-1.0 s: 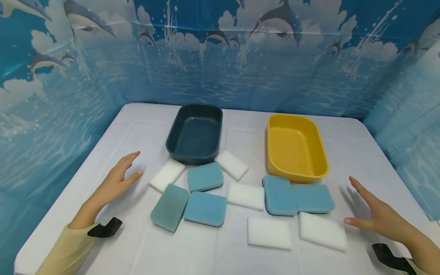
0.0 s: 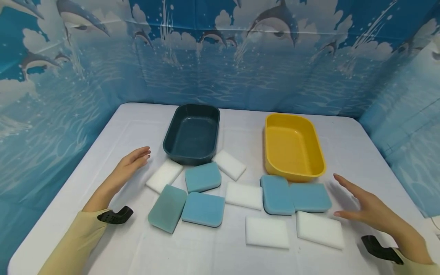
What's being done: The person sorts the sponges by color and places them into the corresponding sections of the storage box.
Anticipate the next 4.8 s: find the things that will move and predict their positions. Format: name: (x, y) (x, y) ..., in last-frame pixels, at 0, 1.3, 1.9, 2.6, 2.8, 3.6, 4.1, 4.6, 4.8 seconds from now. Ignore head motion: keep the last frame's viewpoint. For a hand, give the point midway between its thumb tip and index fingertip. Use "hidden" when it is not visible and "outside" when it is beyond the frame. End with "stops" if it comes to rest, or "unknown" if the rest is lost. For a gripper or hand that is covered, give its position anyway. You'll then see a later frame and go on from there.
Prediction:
blue sponge: (310, 197) (310, 197) (310, 197) (318, 196) (322, 196) (316, 187) (297, 172) (278, 153) (272, 148)
left hand: (155, 153) (172, 143) stops
right hand: (339, 194) (327, 196) (323, 197) (333, 196) (339, 196) (335, 186) (314, 172) (295, 152) (288, 147)

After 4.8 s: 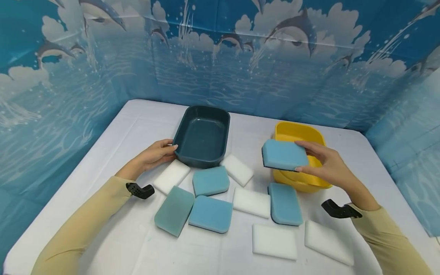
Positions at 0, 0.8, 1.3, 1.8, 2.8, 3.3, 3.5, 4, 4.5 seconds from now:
blue sponge: (285, 155) (262, 139) (251, 132) (240, 124) (216, 123) (212, 122) (211, 123) (209, 123) (209, 131)
right hand: (303, 155) (279, 139) (267, 131) (256, 124) (232, 123) (228, 123) (226, 124) (224, 123) (229, 123)

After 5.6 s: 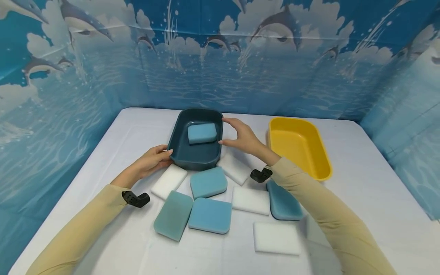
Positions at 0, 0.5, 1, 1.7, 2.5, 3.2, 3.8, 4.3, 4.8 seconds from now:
blue sponge: (283, 202) (283, 202) (283, 202) (283, 202) (283, 202) (289, 205) (289, 205) (289, 206) (295, 207)
right hand: (228, 130) (236, 136) (246, 145) (266, 165) (284, 204) (283, 206) (281, 209) (283, 209) (287, 211)

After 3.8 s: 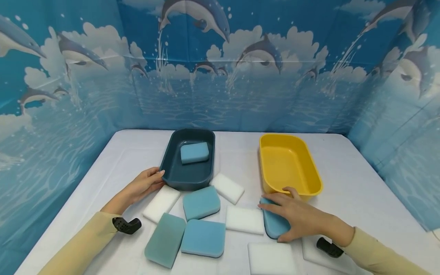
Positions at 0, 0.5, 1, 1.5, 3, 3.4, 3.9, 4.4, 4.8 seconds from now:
blue sponge: (277, 218) (278, 219) (281, 219) (282, 213) (242, 178) (231, 171) (222, 163) (212, 159) (201, 158)
right hand: (273, 224) (274, 223) (278, 224) (279, 219) (242, 183) (231, 175) (221, 167) (211, 162) (200, 160)

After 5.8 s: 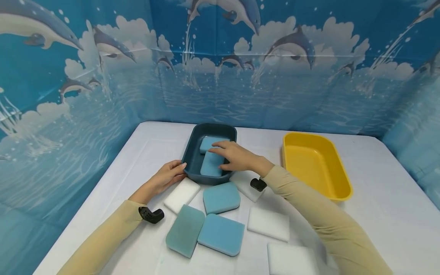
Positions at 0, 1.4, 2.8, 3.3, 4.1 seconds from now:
right hand: (220, 160) (237, 170) (254, 202) (249, 224) (238, 240)

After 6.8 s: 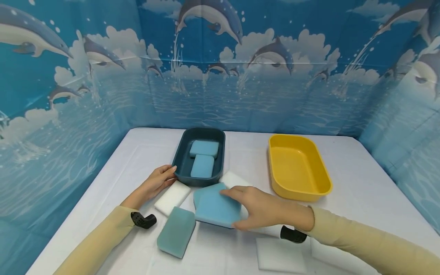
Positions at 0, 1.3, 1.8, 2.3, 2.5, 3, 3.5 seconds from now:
blue sponge: (218, 207) (215, 158) (212, 148) (208, 139) (206, 137) (205, 139) (205, 141)
right hand: (232, 208) (228, 158) (224, 148) (219, 139) (218, 138) (217, 139) (222, 140)

